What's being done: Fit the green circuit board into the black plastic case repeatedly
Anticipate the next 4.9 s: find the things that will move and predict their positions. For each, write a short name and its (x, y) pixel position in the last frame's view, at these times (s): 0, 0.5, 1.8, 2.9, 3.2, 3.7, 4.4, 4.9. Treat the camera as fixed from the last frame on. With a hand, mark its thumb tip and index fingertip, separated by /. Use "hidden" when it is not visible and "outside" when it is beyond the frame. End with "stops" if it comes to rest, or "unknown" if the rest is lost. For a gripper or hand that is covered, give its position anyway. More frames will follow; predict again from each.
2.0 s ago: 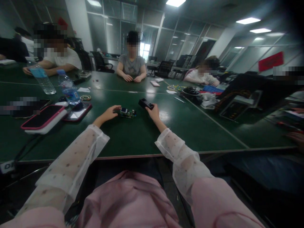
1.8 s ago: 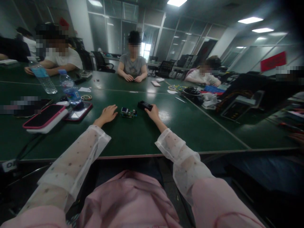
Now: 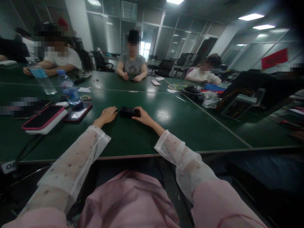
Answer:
black plastic case: (129, 113) (132, 110) (133, 110) (145, 103) (144, 104) (144, 105) stops
right hand: (133, 118)/(134, 110) (135, 115)/(137, 108) (135, 115)/(137, 108) (146, 107)/(150, 102) (145, 109)/(149, 103) (145, 109)/(149, 104) (144, 107)/(152, 100) (144, 110)/(148, 104)

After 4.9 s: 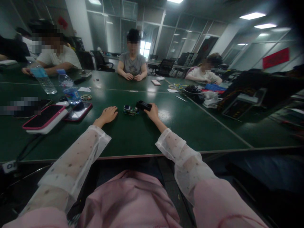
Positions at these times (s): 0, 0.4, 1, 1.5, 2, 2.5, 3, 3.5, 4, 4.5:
black plastic case: (144, 106) (141, 100) (132, 110) (131, 110) (131, 110) (131, 110) (131, 110) (132, 110) (130, 111) (128, 113)
right hand: (144, 110)/(148, 104) (141, 105)/(146, 99) (134, 115)/(135, 106) (135, 117)/(135, 107) (134, 117)/(135, 107) (134, 116)/(135, 107) (134, 115)/(135, 107) (133, 115)/(136, 106) (133, 116)/(134, 108) (131, 117)/(132, 110)

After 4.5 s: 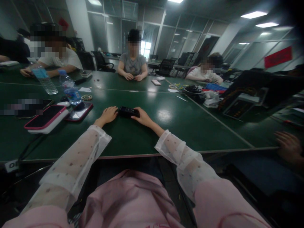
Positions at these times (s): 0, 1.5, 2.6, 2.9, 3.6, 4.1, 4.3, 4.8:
black plastic case: (129, 113) (143, 107) (143, 107) (143, 106) (143, 107) (143, 106) (141, 101) (130, 108)
right hand: (131, 117)/(133, 110) (143, 111)/(149, 104) (144, 111)/(148, 105) (144, 111)/(148, 105) (144, 111)/(148, 105) (145, 110)/(148, 104) (143, 107)/(147, 100) (132, 113)/(135, 104)

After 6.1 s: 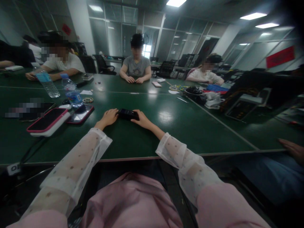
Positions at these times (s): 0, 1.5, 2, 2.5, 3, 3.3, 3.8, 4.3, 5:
black plastic case: (129, 115) (129, 114) (129, 114) (129, 114) (129, 114) (129, 114) (136, 103) (148, 104) (146, 107)
right hand: (132, 120)/(132, 111) (133, 120)/(132, 110) (133, 119)/(133, 110) (133, 119)/(133, 110) (132, 119)/(133, 111) (132, 120)/(132, 111) (138, 108)/(142, 102) (148, 108)/(153, 103) (153, 103)/(159, 101)

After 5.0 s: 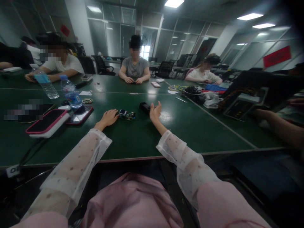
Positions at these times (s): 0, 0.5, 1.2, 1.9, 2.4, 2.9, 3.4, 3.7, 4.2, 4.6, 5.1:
black plastic case: (146, 108) (146, 108) (145, 107) (129, 110) (127, 114) (129, 113) (133, 111) (133, 111) (133, 111) (130, 113) (130, 113)
right hand: (153, 104)/(158, 101) (148, 105)/(157, 100) (145, 110)/(148, 105) (132, 113)/(133, 106) (130, 119)/(131, 112) (132, 118)/(133, 111) (136, 115)/(137, 109) (136, 116)/(137, 109) (135, 116)/(136, 109) (132, 119)/(133, 111) (133, 118)/(133, 110)

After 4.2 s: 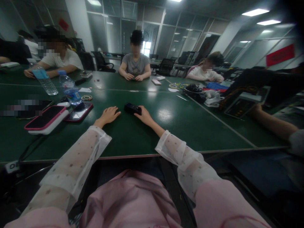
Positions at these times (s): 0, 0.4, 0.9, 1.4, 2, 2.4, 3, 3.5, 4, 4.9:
black plastic case: (133, 109) (130, 110) (130, 110) (131, 110) (146, 101) (146, 105) stops
right hand: (135, 114)/(137, 107) (133, 116)/(133, 109) (133, 116)/(133, 108) (133, 114)/(134, 107) (146, 105)/(150, 100) (146, 109)/(150, 104) (148, 104)/(150, 101) (133, 111)/(132, 111) (144, 106)/(147, 100) (146, 110)/(148, 103)

